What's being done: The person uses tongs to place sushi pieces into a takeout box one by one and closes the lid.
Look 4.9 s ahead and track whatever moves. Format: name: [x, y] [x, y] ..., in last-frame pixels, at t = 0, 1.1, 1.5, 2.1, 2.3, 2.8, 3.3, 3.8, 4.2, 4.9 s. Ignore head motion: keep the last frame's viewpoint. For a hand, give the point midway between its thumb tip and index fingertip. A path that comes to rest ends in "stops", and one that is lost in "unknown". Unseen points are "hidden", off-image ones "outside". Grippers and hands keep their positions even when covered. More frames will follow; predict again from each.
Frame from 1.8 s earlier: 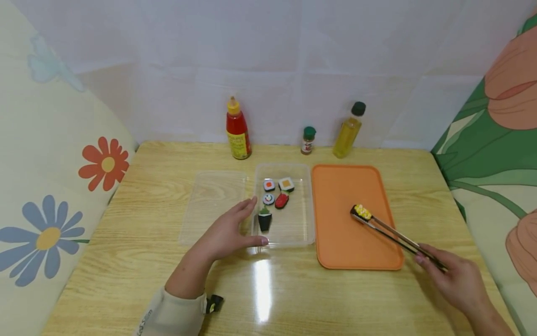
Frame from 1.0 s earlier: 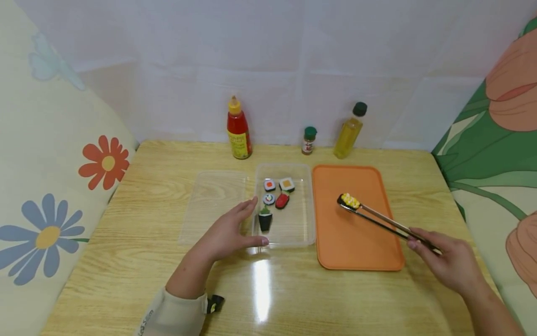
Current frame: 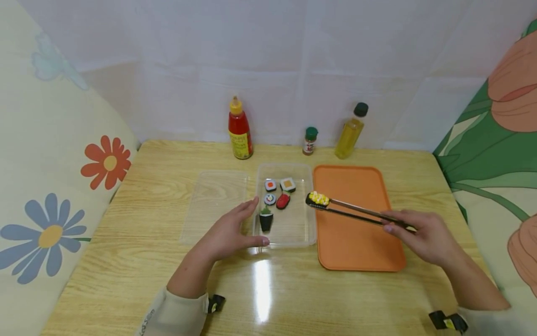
yellow corn-topped sushi piece: [317, 200] [289, 211] [285, 215] stops
long metal tongs: [363, 214] [333, 209] [323, 205] [321, 202] [320, 201] [327, 201] [333, 202] [341, 205] [353, 205] [372, 206]
right hand: [365, 221] [333, 208] [319, 203] [311, 200] [311, 199] [318, 199] [327, 200] [340, 205] [352, 208] [371, 213]

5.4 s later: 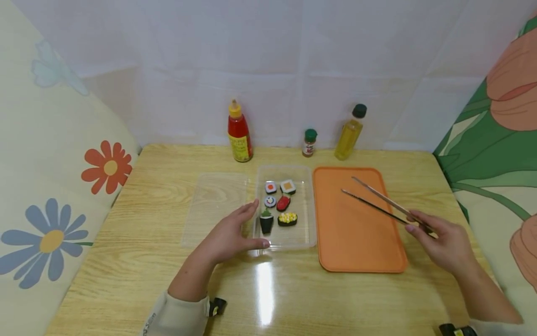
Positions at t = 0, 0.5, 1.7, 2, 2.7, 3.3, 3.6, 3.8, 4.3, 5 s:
long metal tongs: [392, 209] [408, 214] [429, 223] [426, 224] stops
right hand: [389, 219] [401, 224] [419, 231] [415, 233] [411, 233] [405, 222] [389, 217] [379, 215] [355, 214] [319, 218]

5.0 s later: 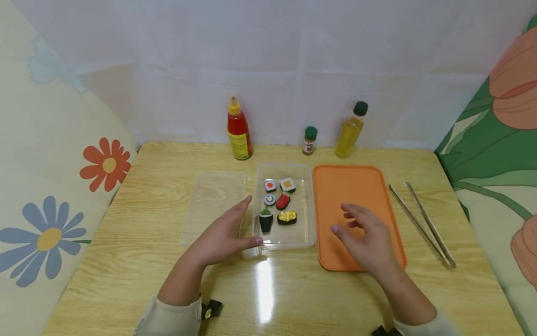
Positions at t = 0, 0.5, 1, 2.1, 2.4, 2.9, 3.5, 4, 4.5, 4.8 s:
clear plastic lid: [215, 209] [215, 209] [215, 209] [215, 209] [215, 209] [215, 209] [207, 211] [201, 208] [202, 206] [208, 206]
right hand: [318, 216] [292, 219] [256, 228] [203, 245] [202, 239] [205, 234] [199, 236] [210, 220] [223, 209] [230, 206]

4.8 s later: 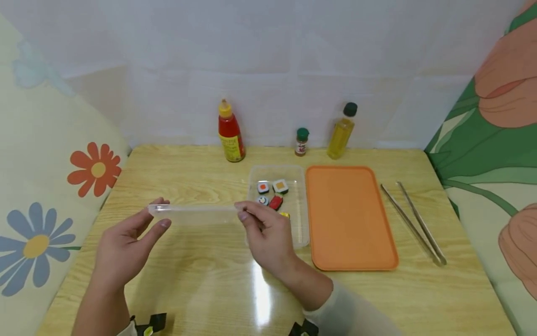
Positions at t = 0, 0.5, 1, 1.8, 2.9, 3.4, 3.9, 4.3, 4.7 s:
clear plastic lid: [199, 209] [208, 207] [219, 194] [264, 194] [277, 204] stops
left hand: [151, 210] [156, 210] [173, 204] [216, 193] [235, 202] [236, 204] [234, 209] [235, 218] [236, 217]
right hand: [221, 209] [230, 199] [242, 197] [278, 188] [288, 194] [288, 197] [287, 203] [286, 213] [286, 214]

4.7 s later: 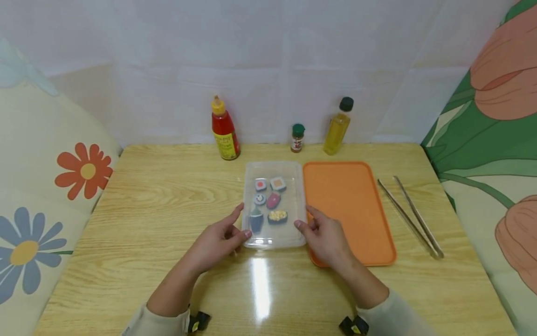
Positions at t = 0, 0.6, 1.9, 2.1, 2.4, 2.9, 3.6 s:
left hand: [232, 217] [232, 215] [233, 165] stops
right hand: [283, 212] [284, 210] [281, 161] stops

